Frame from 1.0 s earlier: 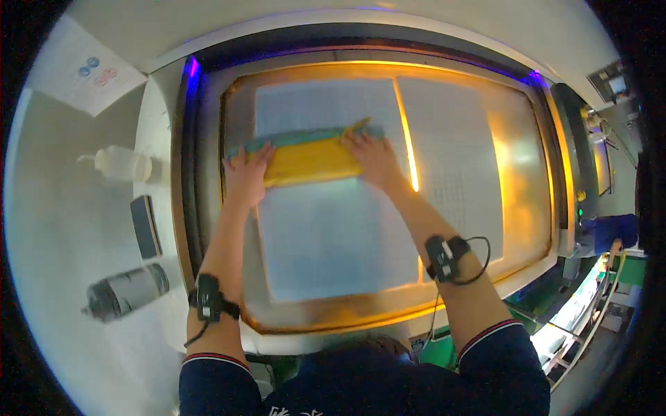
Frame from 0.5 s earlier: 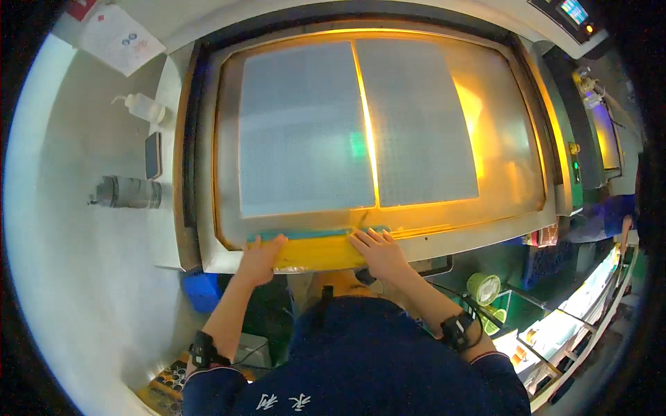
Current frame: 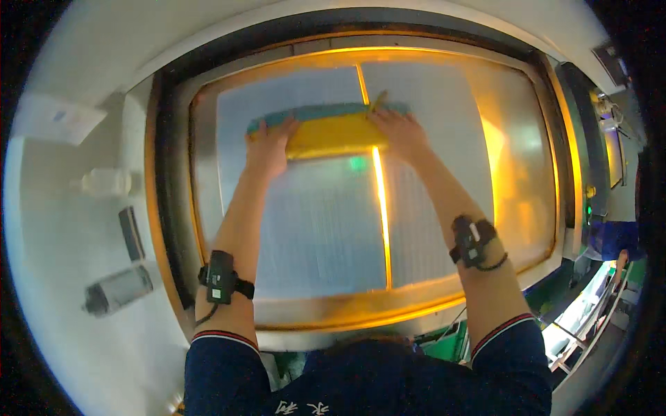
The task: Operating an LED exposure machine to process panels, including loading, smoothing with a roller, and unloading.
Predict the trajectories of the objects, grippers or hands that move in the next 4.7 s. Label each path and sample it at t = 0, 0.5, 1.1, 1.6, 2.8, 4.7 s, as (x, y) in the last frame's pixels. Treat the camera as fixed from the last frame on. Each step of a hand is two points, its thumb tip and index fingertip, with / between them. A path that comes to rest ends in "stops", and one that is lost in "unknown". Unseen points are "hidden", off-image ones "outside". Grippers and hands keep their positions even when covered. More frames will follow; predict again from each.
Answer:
yellow and teal squeegee: (330, 132) (334, 109) (425, 312) (438, 77) (400, 71) (454, 285)
left hand: (281, 150)/(298, 123) (285, 135)/(298, 103) (375, 337)/(389, 308) (397, 89)/(412, 65) (360, 87)/(370, 59) (414, 317)/(429, 285)
right hand: (392, 144)/(374, 114) (396, 121)/(377, 96) (466, 311)/(458, 297) (483, 92)/(467, 72) (450, 83)/(429, 61) (507, 258)/(514, 239)

